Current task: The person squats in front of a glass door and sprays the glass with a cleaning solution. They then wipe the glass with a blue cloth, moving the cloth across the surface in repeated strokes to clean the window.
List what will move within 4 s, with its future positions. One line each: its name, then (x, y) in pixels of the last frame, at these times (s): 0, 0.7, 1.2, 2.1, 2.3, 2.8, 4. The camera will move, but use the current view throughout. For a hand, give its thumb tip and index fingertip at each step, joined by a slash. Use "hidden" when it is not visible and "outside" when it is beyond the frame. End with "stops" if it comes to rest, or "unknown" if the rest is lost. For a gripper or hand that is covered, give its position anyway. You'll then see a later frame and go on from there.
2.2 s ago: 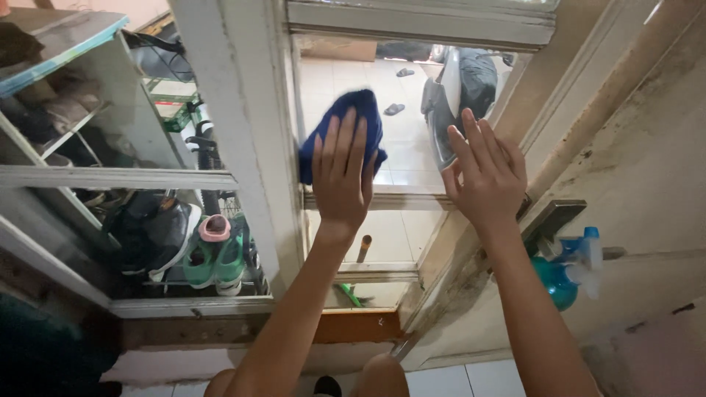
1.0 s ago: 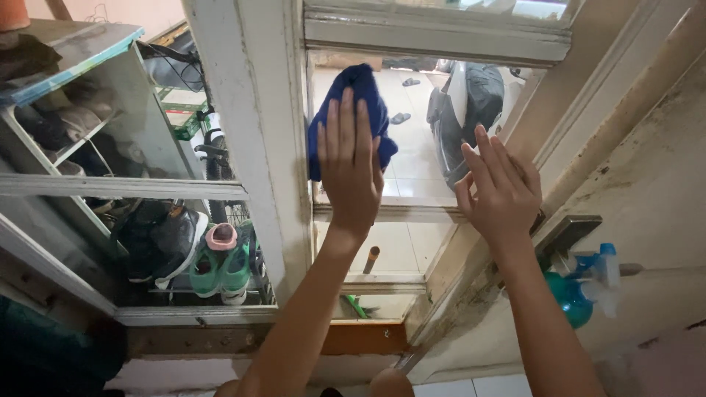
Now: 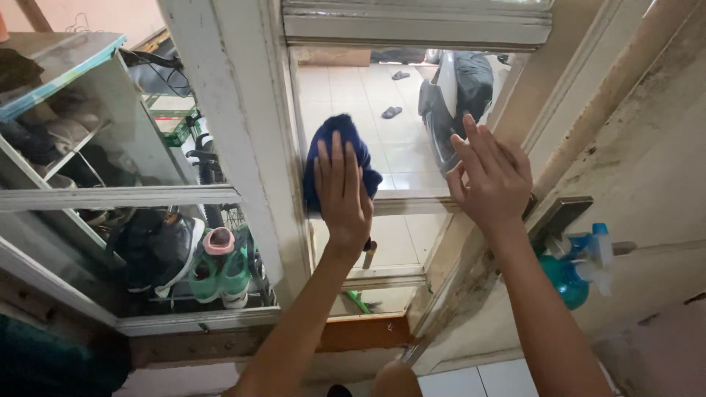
blue cloth: (340, 163) (344, 154) (346, 205) (354, 211) (352, 207) (347, 205) (335, 109)
left hand: (362, 171)/(351, 143) (381, 165)/(370, 131) (375, 217)/(382, 195) (323, 232)/(353, 190) (329, 198)/(324, 157) (292, 207)/(295, 209) (307, 193)/(301, 147)
right hand: (463, 161)/(452, 137) (464, 163)/(453, 140) (461, 162)/(453, 142) (333, 231)/(369, 197) (314, 225)/(364, 189) (314, 218)/(358, 189) (313, 136)/(314, 80)

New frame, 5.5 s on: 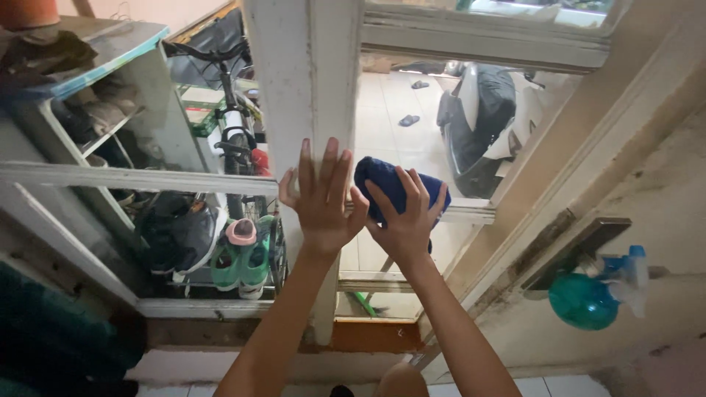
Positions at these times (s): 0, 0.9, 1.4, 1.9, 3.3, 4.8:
blue cloth: (399, 193) (496, 161) (459, 171) (476, 181) (524, 139) (465, 239)
right hand: (369, 202)/(367, 184) (492, 148)/(513, 126) (442, 184)/(451, 162) (465, 174)/(511, 152) (537, 112)/(570, 76) (463, 236)/(491, 209)

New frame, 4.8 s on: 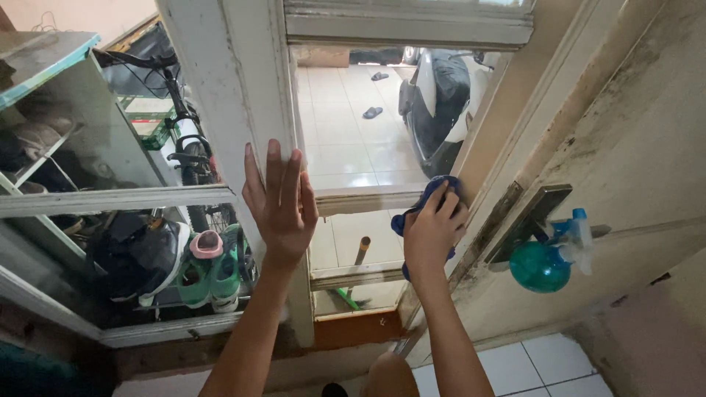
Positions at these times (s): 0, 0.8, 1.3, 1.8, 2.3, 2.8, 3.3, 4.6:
blue cloth: (426, 218) (340, 231) (349, 161) (334, 116) (362, 197) (408, 136) (422, 130) (362, 125)
left hand: (302, 175)/(300, 151) (295, 190)/(296, 152) (294, 196)/(293, 155) (296, 194)/(294, 157) (300, 194)/(297, 157) (303, 185)/(304, 157) stops
right hand: (424, 216)/(446, 187) (311, 236)/(307, 202) (349, 149)/(367, 104) (315, 128)/(297, 87) (337, 212)/(315, 191) (403, 114)/(413, 86) (378, 139)/(443, 88) (314, 109)/(290, 86)

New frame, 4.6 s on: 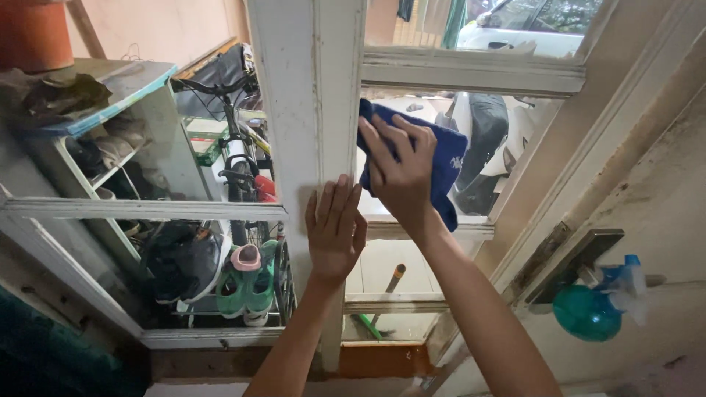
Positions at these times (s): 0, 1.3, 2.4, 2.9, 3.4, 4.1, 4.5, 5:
blue cloth: (417, 160) (439, 192) (413, 218) (406, 139) (411, 233) (443, 173) (438, 216) (467, 148)
right hand: (375, 143)/(357, 123) (419, 190)/(432, 167) (373, 220)/(364, 211) (379, 134)/(385, 99) (372, 228)/(364, 222) (412, 172)/(403, 149) (401, 230)/(387, 218) (437, 153)/(437, 121)

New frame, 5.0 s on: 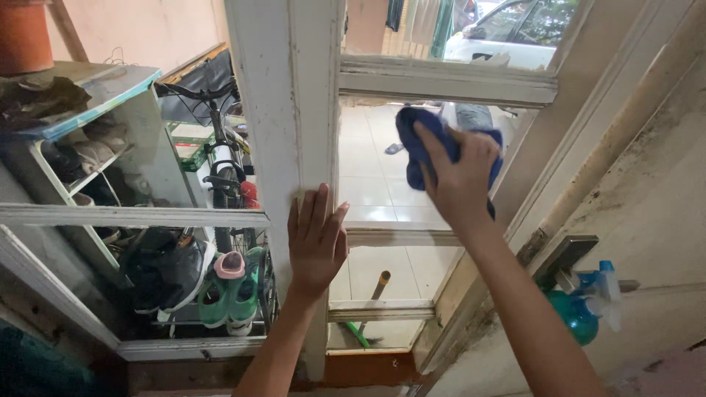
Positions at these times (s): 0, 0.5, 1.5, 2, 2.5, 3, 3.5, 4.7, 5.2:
blue cloth: (446, 154) (431, 217) (446, 210) (457, 186) (447, 207) (451, 196) (436, 246) (451, 238) (404, 279)
right hand: (417, 159)/(416, 127) (406, 226)/(394, 216) (422, 214)/(406, 200) (435, 192)/(427, 166) (428, 208)/(411, 194) (441, 196)/(453, 167) (441, 222)/(462, 203) (466, 213)/(493, 191) (418, 243)/(428, 242)

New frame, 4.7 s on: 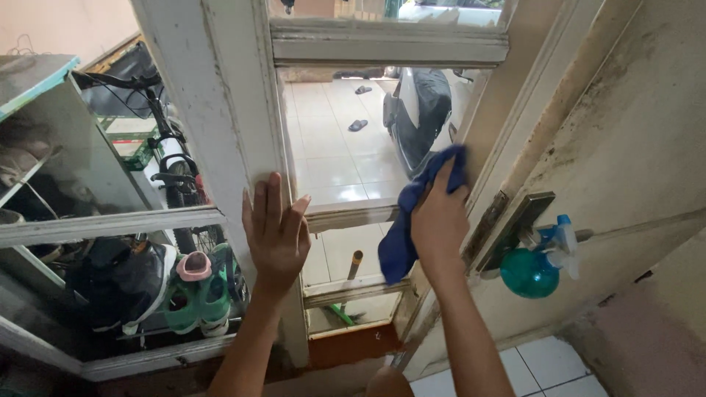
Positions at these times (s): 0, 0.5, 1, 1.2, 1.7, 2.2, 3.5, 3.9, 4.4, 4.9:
blue cloth: (419, 212) (377, 258) (389, 254) (432, 168) (394, 207) (457, 305) (472, 327) (381, 336) (190, 388) outside
teal spray bottle: (536, 265) (536, 265) (536, 265) (536, 265) (536, 265) (536, 265) (598, 274) (431, 326) (215, 355) (146, 363)
left hand: (297, 209)/(308, 197) (296, 207)/(307, 194) (298, 209)/(307, 195) (297, 209)/(307, 196) (300, 212)/(309, 197) (447, 327)/(421, 282) (469, 322)/(459, 299) (369, 334)/(358, 322) (164, 396)/(171, 373) outside/(102, 393)
right hand: (432, 185)/(455, 160) (387, 221)/(397, 218) (392, 223)/(398, 196) (426, 157)/(481, 126) (392, 201)/(409, 171) (459, 292)/(465, 292) (605, 266)/(637, 265) (437, 304)/(456, 320) (206, 315)/(194, 303) (129, 314)/(127, 329)

